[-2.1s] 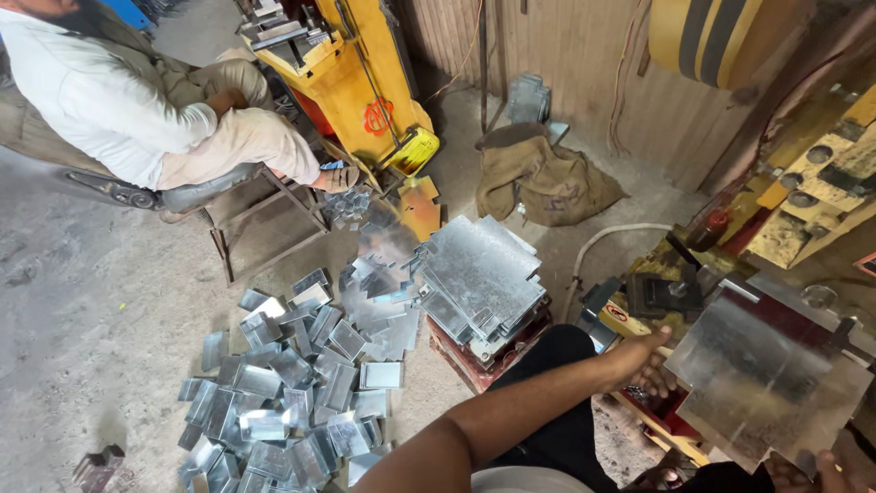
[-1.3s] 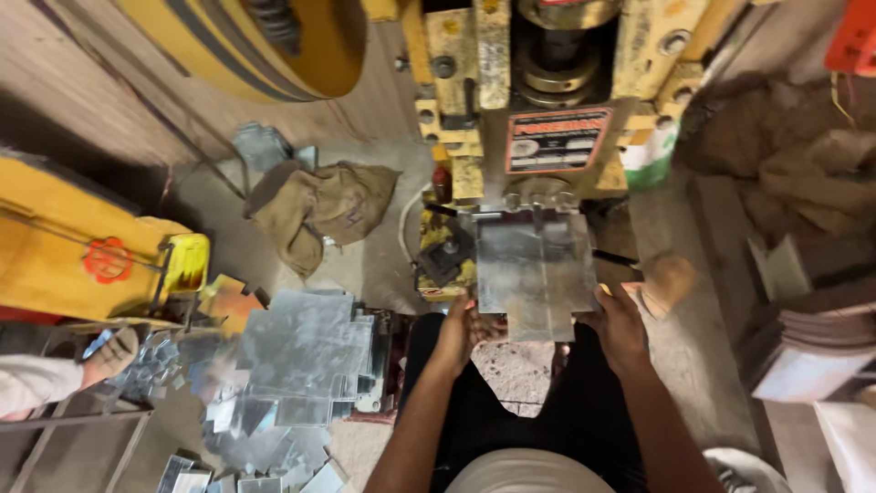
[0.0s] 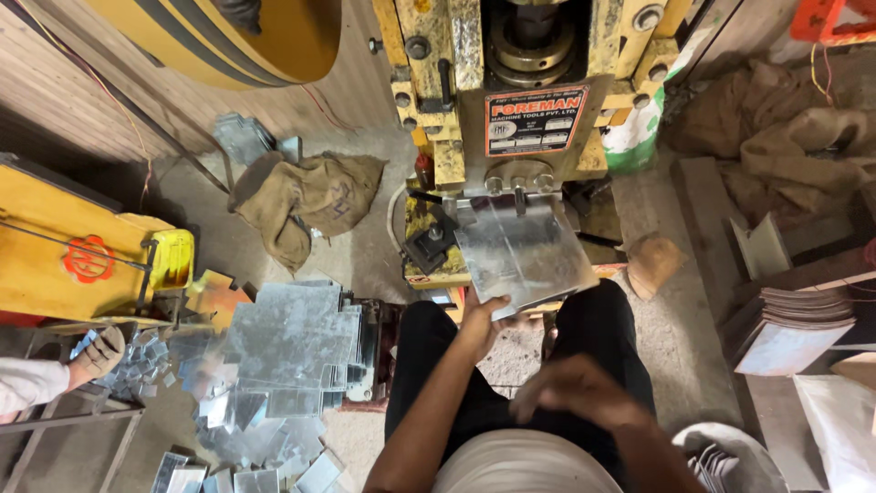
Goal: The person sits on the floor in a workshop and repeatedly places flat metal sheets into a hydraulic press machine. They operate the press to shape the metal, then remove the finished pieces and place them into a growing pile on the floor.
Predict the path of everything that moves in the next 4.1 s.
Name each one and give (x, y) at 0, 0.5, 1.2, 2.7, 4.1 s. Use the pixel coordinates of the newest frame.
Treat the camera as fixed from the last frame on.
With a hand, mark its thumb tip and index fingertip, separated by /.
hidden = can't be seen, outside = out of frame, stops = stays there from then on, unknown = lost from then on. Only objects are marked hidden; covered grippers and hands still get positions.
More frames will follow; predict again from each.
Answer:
notched galvanized metal sheet: (523, 255) (517, 252) (517, 252) (509, 249) (532, 292)
left hand: (506, 299)/(495, 272) (463, 288)/(475, 289) (447, 278)/(467, 297) (469, 286)/(465, 270) (468, 278)/(486, 286)
right hand: (544, 394)/(528, 396) (578, 288)/(584, 262) (601, 258)/(579, 262) (523, 286)/(517, 288) (579, 260)/(556, 241)

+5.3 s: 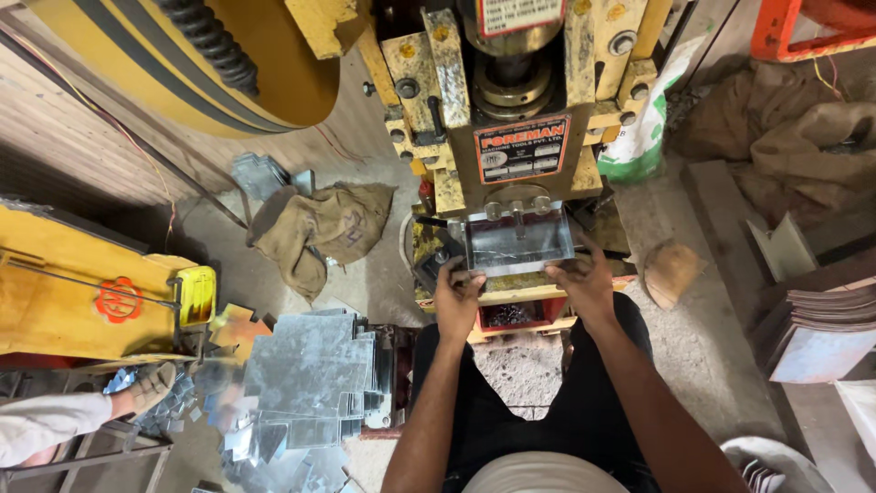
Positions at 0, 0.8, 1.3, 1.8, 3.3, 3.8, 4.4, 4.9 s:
notched galvanized metal sheet: (519, 241) (515, 265) (401, 372) hidden hidden hidden hidden hidden
notched galvanized metal sheet: (309, 367) (309, 367) (309, 367) (309, 367) (288, 396) (489, 337) (485, 301) (514, 283)
left hand: (482, 279)/(463, 261) (482, 318)/(456, 283) (478, 369)/(479, 360) (330, 302)/(325, 291) (306, 416)/(294, 418) (434, 348)/(429, 337) (451, 335)/(448, 322) (458, 302)/(473, 307)
right hand: (550, 271)/(577, 235) (573, 273)/(556, 266) (455, 366)/(448, 351) (388, 438)/(368, 437) (574, 266)/(531, 263) (543, 344)/(536, 331) (541, 321)/(547, 295) (592, 287)/(568, 281)

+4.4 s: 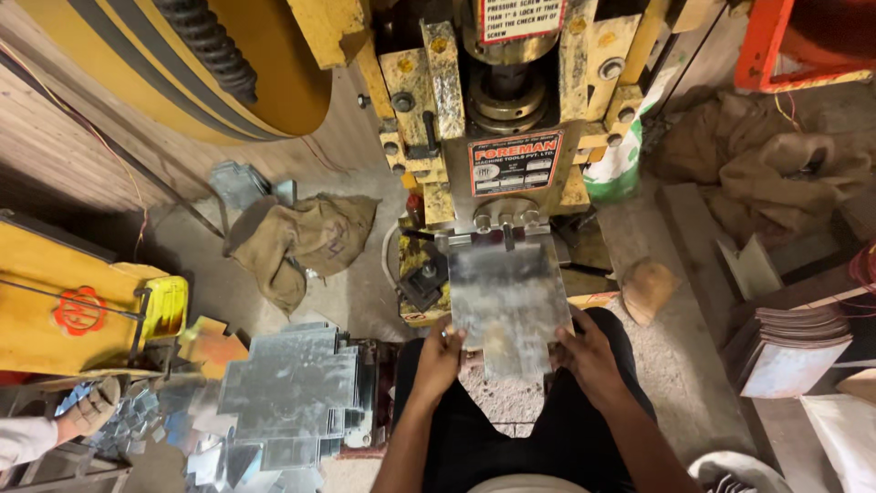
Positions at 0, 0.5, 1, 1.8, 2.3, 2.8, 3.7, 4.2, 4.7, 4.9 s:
notched galvanized metal sheet: (509, 301) (544, 287) (541, 267) (541, 294) (546, 281) (539, 285) (538, 281) stops
left hand: (465, 330)/(461, 317) (477, 298)/(490, 306) (448, 290)/(481, 288) (495, 325)/(477, 293) (488, 319)/(493, 314) (463, 303)/(477, 326) (496, 307)/(496, 297) (499, 298)/(487, 281) (499, 346)/(512, 360) (514, 369)/(521, 381)
right hand: (559, 330)/(566, 306) (617, 305)/(590, 295) (641, 278)/(593, 273) (594, 352)/(591, 342) (592, 315)/(598, 299) (612, 295)/(596, 298) (553, 325)/(547, 317) (553, 313)/(544, 315) (553, 317)/(544, 323) (554, 316)/(543, 323)

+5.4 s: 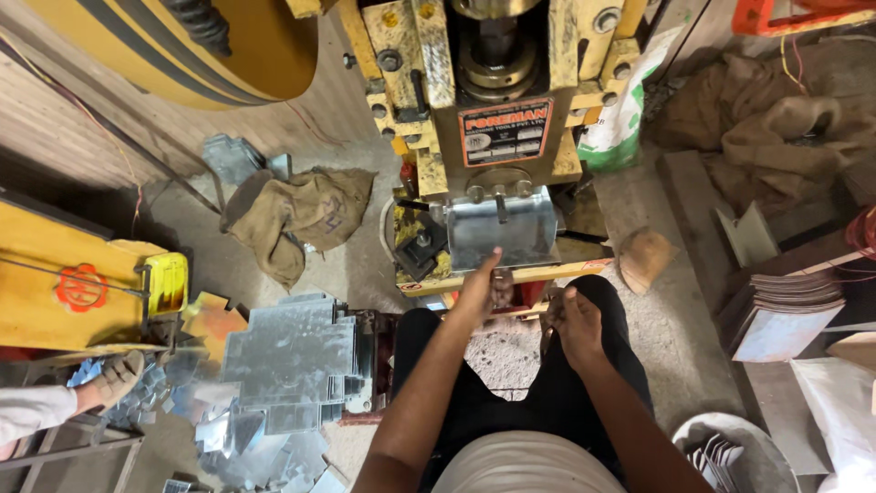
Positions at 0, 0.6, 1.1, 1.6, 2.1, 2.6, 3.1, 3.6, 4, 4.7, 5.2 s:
notched galvanized metal sheet: (502, 230) (521, 302) (511, 244) (505, 234) (508, 225) (506, 216) (535, 281) (350, 393) hidden hidden hidden
notched galvanized metal sheet: (287, 352) (287, 352) (287, 352) (287, 352) (287, 352) (287, 352) (287, 352) (287, 352) (287, 352) (270, 358) (274, 366)
left hand: (501, 253)/(510, 276) (449, 284)/(467, 290) (475, 281)/(469, 266) (467, 271)/(451, 250) (471, 262)/(447, 258) (473, 298)/(448, 247) (482, 354)/(488, 333) (487, 357)/(490, 337) (337, 306)/(331, 294) (343, 316)/(310, 301) (336, 346)/(323, 323)
right hand: (571, 290)/(550, 296) (574, 278)/(555, 262) (541, 271)/(571, 242) (541, 261)/(562, 233) (542, 254)/(567, 224) (545, 259)/(565, 217) (577, 282)/(588, 274) (408, 379)/(409, 382) (393, 406)/(377, 416) (441, 353)/(426, 359) (472, 337)/(458, 341)

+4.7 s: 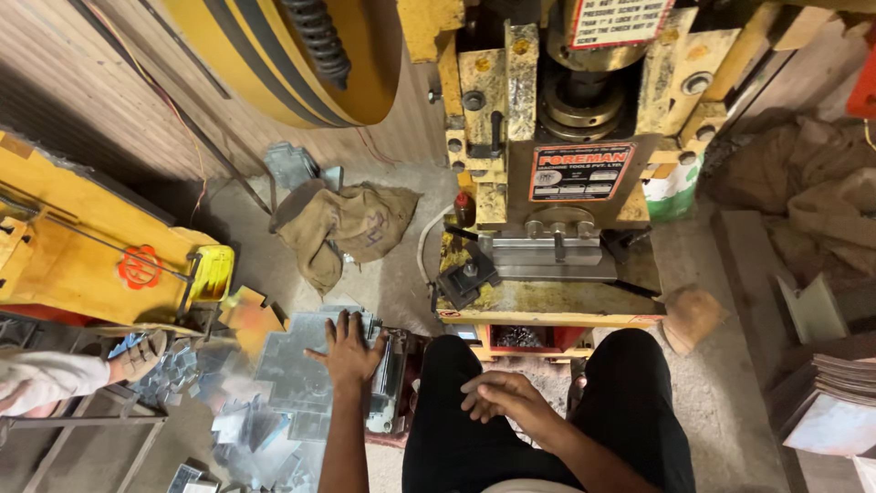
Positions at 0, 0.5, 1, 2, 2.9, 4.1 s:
notched galvanized metal sheet: (309, 364) (313, 372) (320, 389) (311, 387) (542, 373) (560, 322)
left hand: (383, 333)/(353, 314) (373, 362)/(363, 338) (321, 430)/(277, 446) (292, 444)/(247, 470) (513, 394)/(524, 385) (499, 335)/(518, 345)
right hand: (483, 387)/(466, 390) (515, 376)/(498, 378) (512, 388)/(498, 380) (515, 389)/(504, 392) (650, 387)/(601, 378) (631, 343)/(618, 327)

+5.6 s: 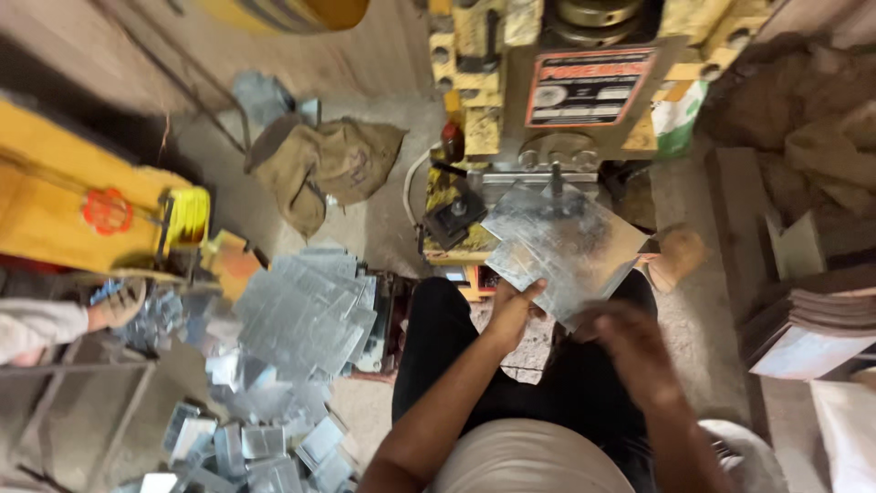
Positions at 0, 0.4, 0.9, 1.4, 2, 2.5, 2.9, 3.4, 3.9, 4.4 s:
notched galvanized metal sheet: (561, 249) (566, 236) (578, 228) (583, 221) (575, 204) (585, 214) (570, 217) (579, 206) (594, 231) (578, 202)
left hand: (548, 277)/(538, 266) (517, 250)/(519, 242) (524, 269)/(519, 255) (517, 249)/(529, 248) (494, 226)/(546, 240) (531, 248)/(530, 241) (516, 248)/(513, 234) (568, 272)/(564, 265) (579, 260)/(585, 282) (540, 252)/(512, 214)
right hand: (604, 321)/(590, 310) (646, 293)/(635, 277) (658, 284)/(634, 273) (685, 263)/(636, 258) (643, 216)/(635, 210) (593, 261)/(583, 256) (583, 259)/(573, 260) (599, 271)/(582, 269) (680, 256)/(633, 247) (590, 252)/(629, 220)

